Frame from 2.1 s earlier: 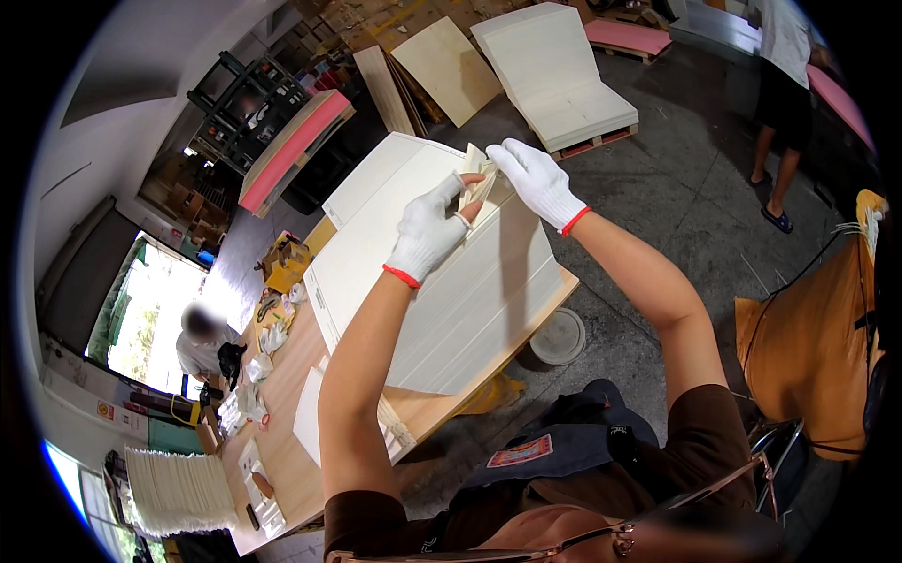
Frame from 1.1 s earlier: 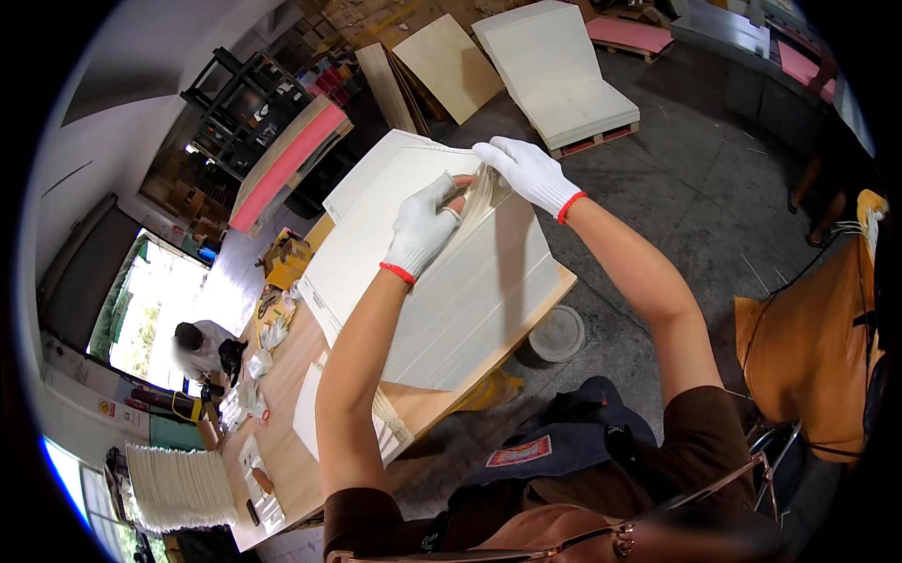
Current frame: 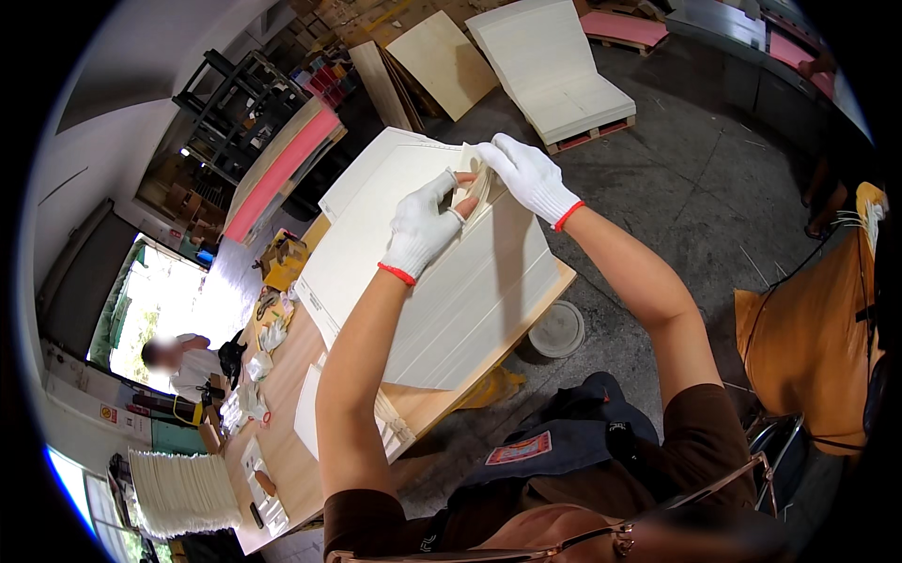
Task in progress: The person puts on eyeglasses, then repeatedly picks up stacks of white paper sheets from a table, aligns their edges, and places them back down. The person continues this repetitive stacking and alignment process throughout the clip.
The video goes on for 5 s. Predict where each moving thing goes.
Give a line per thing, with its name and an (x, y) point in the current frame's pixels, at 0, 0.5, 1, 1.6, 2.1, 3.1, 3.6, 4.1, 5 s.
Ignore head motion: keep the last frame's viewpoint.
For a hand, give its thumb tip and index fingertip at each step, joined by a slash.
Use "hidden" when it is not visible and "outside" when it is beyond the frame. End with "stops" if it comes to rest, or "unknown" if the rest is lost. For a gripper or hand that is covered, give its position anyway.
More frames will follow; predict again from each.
left hand: (469, 200)/(468, 180) (478, 207)/(474, 183) (462, 195)/(474, 175) (469, 202)/(472, 186) (473, 211)/(478, 177) (469, 206)/(466, 185) (464, 196)/(463, 176) (469, 201)/(470, 184) (468, 199)/(465, 162)
right hand: (482, 147)/(494, 159) (483, 148)/(493, 159) (500, 170)/(527, 175) (484, 150)/(502, 176) (501, 145)/(519, 162) (484, 146)/(490, 164) (485, 148)/(494, 166) (488, 149)/(495, 164) (482, 147)/(487, 172)

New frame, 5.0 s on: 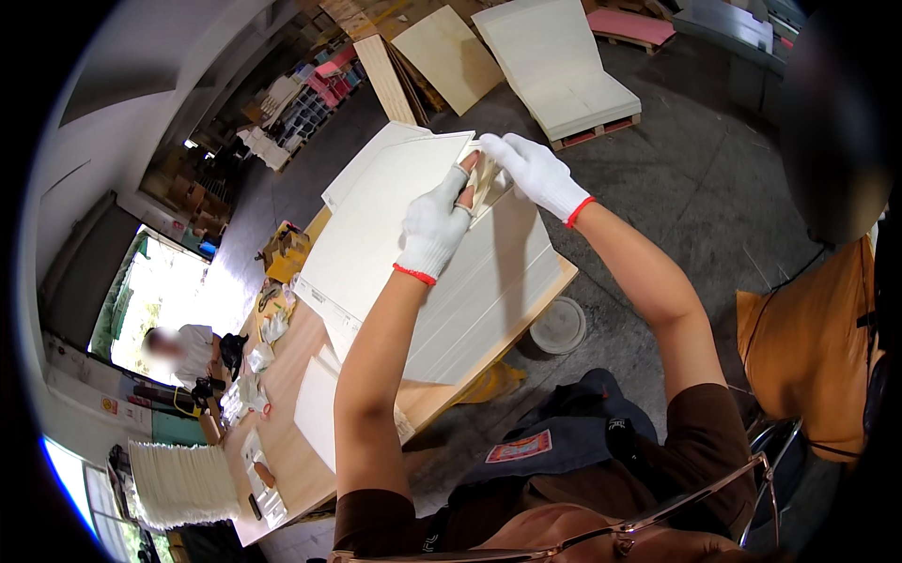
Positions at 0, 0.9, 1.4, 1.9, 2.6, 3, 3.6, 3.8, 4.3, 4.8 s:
bundle of white paper sheets: (379, 218) (439, 311) (271, 419) (324, 422) (312, 405) stops
bundle of white paper sheets: hidden (312, 319) (312, 319) (312, 319) (312, 319) (312, 319) (381, 226) (383, 223) stops
left hand: (472, 193)/(470, 156) (400, 379)/(418, 358) (333, 481)/(327, 464) (370, 451)/(370, 450) (366, 478)/(363, 468) (407, 292)/(406, 268) (463, 206)/(463, 193) (466, 205)/(469, 181) (475, 202)/(466, 176) (477, 207)/(470, 180)
right hand: (487, 141)/(492, 166) (594, 187)/(587, 210) (350, 423)/(350, 403) (378, 418)/(394, 417) (424, 425)/(429, 429) (521, 178)/(518, 189) (480, 175)/(507, 160) (467, 149)/(492, 164) (487, 141)/(491, 156) (485, 144)/(493, 157)

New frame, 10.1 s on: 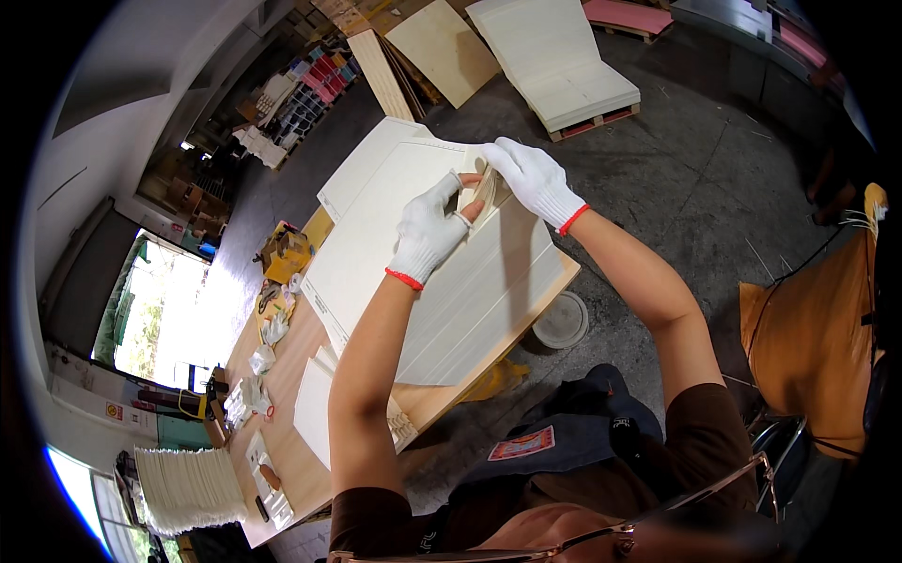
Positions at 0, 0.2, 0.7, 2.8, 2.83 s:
left hand: (476, 203)/(473, 180) (461, 190)/(468, 172) (481, 206)/(478, 181) stops

